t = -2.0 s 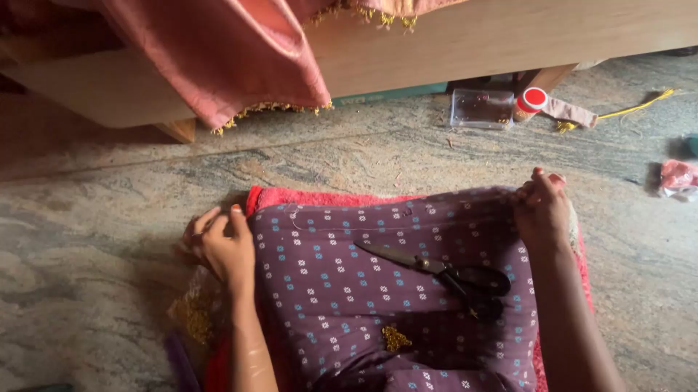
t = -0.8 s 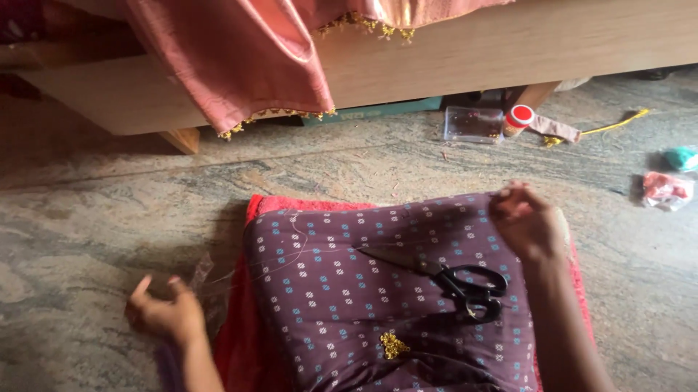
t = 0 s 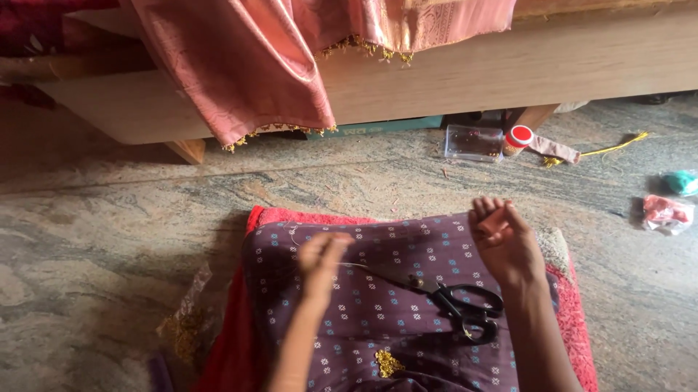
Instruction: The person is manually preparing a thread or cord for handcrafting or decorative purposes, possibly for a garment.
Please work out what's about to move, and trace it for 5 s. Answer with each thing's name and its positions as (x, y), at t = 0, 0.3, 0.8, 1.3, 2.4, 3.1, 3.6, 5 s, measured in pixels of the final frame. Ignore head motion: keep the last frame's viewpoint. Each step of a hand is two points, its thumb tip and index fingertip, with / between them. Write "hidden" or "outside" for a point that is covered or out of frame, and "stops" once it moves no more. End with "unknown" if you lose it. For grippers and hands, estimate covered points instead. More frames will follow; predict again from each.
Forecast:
pink thread spool: (493, 222) (529, 226) (487, 219) (476, 210) (438, 228) (580, 266) (531, 238) (602, 314)
length of pink thread: (351, 265) (297, 260) (327, 267) (308, 266) (313, 268) (322, 280) (341, 281) (342, 260)
left hand: (342, 238)/(348, 238) (220, 266)/(221, 267) (275, 239)/(265, 226) (421, 248)/(430, 244) (409, 234)/(395, 214) (259, 225)/(257, 231) (344, 228)/(328, 212) (264, 219)/(267, 231)
right hand: (508, 202)/(493, 200) (539, 209)/(536, 211) (498, 206)/(493, 200) (480, 212)/(479, 188) (448, 226)/(443, 218) (598, 254)/(573, 255) (534, 235)/(518, 240) (612, 304)/(604, 304)

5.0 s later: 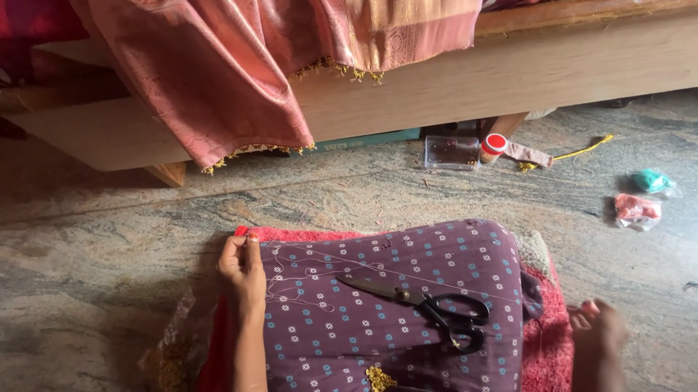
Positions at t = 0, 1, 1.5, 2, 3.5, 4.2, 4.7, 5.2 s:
pink thread spool: (588, 311) (520, 303) stops
length of pink thread: (333, 272) (368, 265) (349, 269) (381, 258) (352, 326) (394, 277) (309, 293) (337, 274)
left hand: (252, 236)/(255, 247) (347, 254)/(339, 249) (389, 262)/(387, 259) (368, 249)/(368, 249) (102, 358)/(95, 339) (350, 282)/(357, 285) (112, 342)/(124, 336) (192, 271)/(198, 273)
right hand: (597, 300)/(590, 301) (411, 253)/(400, 253) (392, 276)/(383, 248) (402, 278)/(396, 277) (443, 281)/(438, 281) (442, 282)/(437, 282) (478, 260)/(470, 259) (540, 224)/(531, 219)

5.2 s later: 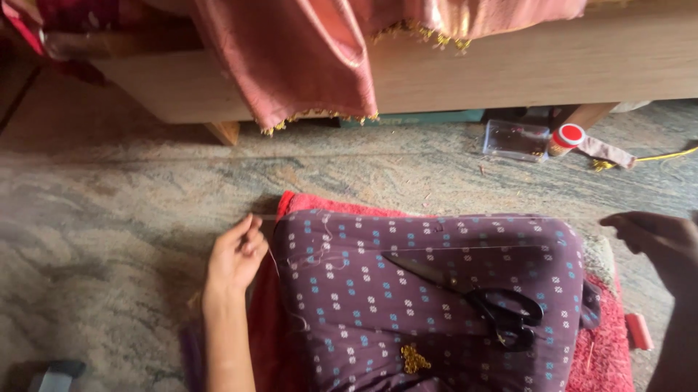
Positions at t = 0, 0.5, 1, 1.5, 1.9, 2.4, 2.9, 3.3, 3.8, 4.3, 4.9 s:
length of pink thread: (382, 245) (371, 240) (373, 239) (376, 245) (442, 236) (352, 228) (373, 244) (367, 246) (402, 210) (346, 214) (359, 243)
left hand: (246, 219)/(250, 221) (251, 193)/(252, 181) (456, 256)/(457, 263) (475, 252)/(482, 249) (411, 228)/(412, 241) (154, 208)/(159, 216) (302, 209)/(301, 198) (475, 258)/(478, 251) (317, 193)/(324, 194) (124, 204)/(136, 196) (458, 249)/(460, 225)
right hand: (616, 229)/(605, 222) (562, 243)/(550, 241) (486, 249)/(477, 248) (486, 250)/(474, 246) (507, 256)/(497, 255) (545, 253)/(535, 252) (524, 244)/(515, 242) (501, 248)/(494, 245) (525, 247)/(518, 245) (570, 243)/(560, 238) (486, 256)/(478, 252)

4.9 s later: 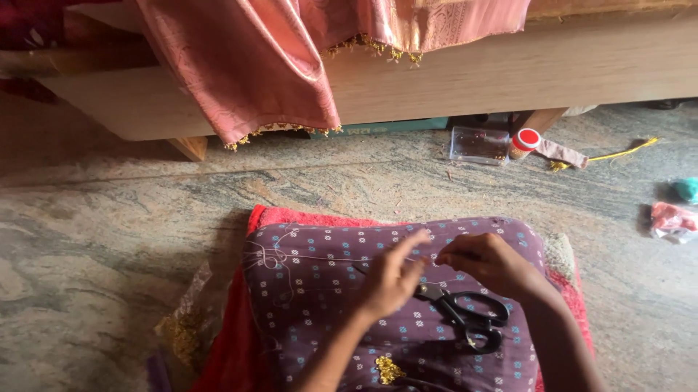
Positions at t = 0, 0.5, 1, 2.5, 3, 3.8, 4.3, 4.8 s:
length of pink thread: (327, 259) (411, 240) (351, 229) (333, 263) (346, 264) (404, 232) (405, 239) (362, 263)
left hand: (421, 257)/(422, 233) (375, 235)/(382, 239) (201, 211)/(207, 213) (451, 255)/(451, 229) (449, 245)/(449, 251) (330, 212)/(332, 212) (312, 215)/(312, 214) (471, 254)/(472, 249)
right hand: (448, 261)/(441, 258) (471, 258)/(463, 257) (514, 258)/(506, 257) (489, 266)/(481, 262) (500, 265)/(493, 263) (535, 270)/(529, 265) (547, 286)/(540, 278) (540, 288)/(533, 285)

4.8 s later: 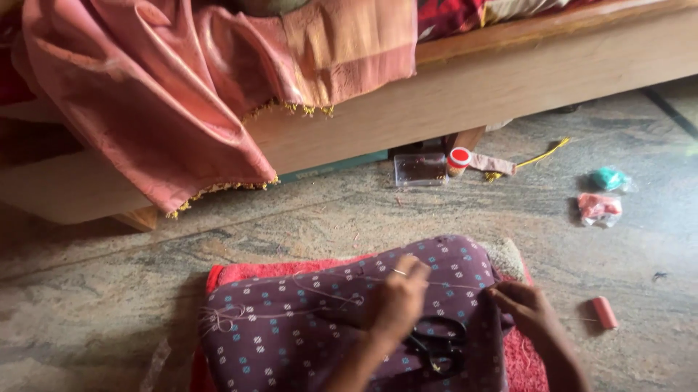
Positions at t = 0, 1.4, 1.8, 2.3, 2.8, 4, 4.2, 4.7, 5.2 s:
length of pink thread: (322, 303) (330, 295) (330, 295) (333, 291) (331, 293) (335, 298) (335, 297) (423, 263) (427, 262)
left hand: (420, 276)/(421, 271) (440, 256)/(443, 256) (446, 260)/(445, 253) (451, 264)/(447, 251) (443, 262)/(438, 254) (423, 258)/(427, 258) (420, 257)/(424, 255) (412, 254)/(416, 252) (410, 260)/(423, 260)
right hand: (495, 294)/(490, 291) (461, 259)/(452, 258) (467, 259)/(457, 257) (460, 255)/(451, 255) (454, 256)/(444, 256) (431, 276)/(425, 266) (430, 276)/(423, 257) (435, 277)/(420, 275) (439, 275)/(426, 273)

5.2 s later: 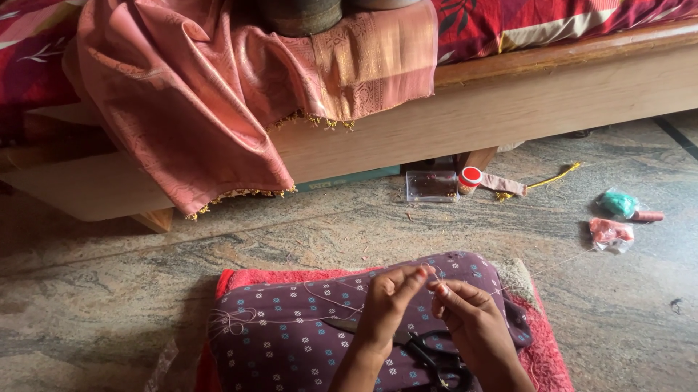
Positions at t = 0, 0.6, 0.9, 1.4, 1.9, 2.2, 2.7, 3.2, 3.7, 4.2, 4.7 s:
length of pink thread: (434, 277) (430, 277) (422, 275) (419, 285) (421, 296) (411, 287) (371, 290) (287, 350) (347, 345) (294, 366) (325, 300)
left hand: (419, 274)/(431, 274) (421, 266)/(425, 265) (411, 259)/(416, 260) (393, 253)/(399, 261) (400, 290)/(398, 289) (376, 267)/(376, 270) (249, 257)/(253, 252) outside (307, 348)/(295, 321) (378, 328)/(384, 338) (194, 334)/(208, 326)
right hand: (446, 290)/(433, 287) (442, 294)/(429, 291) (438, 298)/(425, 296) (435, 308)/(422, 309) (443, 312)/(431, 315) (444, 316)/(435, 318) (462, 324)/(455, 329) (442, 324)/(437, 322) (419, 318)/(415, 313) (416, 321)/(410, 314) (457, 285)/(450, 281)

